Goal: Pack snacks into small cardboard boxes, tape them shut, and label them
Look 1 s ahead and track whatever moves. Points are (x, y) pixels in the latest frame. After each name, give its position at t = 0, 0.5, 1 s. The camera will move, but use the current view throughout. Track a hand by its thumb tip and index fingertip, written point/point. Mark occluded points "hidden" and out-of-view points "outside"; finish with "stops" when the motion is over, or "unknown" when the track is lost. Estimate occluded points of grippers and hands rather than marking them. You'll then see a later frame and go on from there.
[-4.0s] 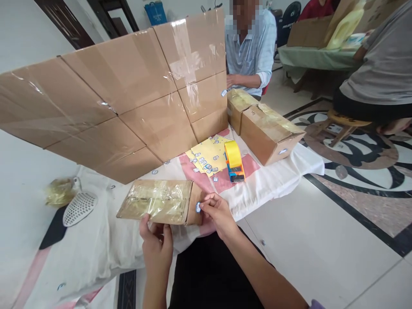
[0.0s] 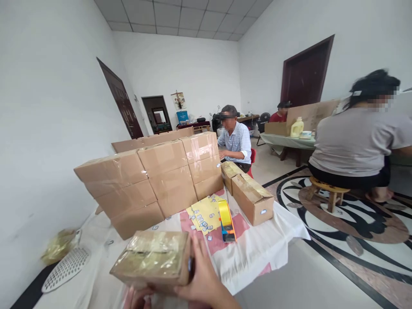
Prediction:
small taped cardboard box: (153, 259) (338, 258) (282, 229)
right hand: (177, 296)/(194, 233) (342, 292)/(393, 270) (276, 250)/(326, 248)

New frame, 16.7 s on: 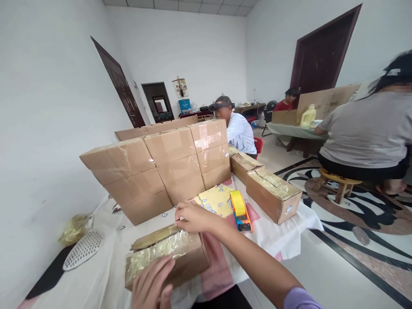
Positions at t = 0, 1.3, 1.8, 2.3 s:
small taped cardboard box: (167, 257) (175, 241) (164, 259) (248, 250)
right hand: (176, 224)/(177, 225) (179, 232)/(186, 219) outside/(193, 238) (280, 293)/(292, 245)

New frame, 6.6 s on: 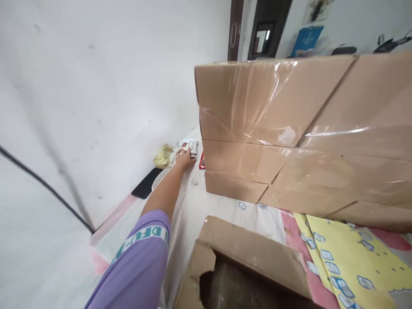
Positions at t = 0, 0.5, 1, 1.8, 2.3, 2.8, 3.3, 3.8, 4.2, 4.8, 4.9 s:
white snack packet: (189, 148) (172, 147) hidden hidden outside hidden hidden hidden hidden hidden hidden
left hand: (196, 157)/(191, 150) (177, 149)/(175, 149) (43, 234)/(65, 191) outside outside/(233, 302) outside outside/(165, 274) outside/(202, 295) outside outside outside

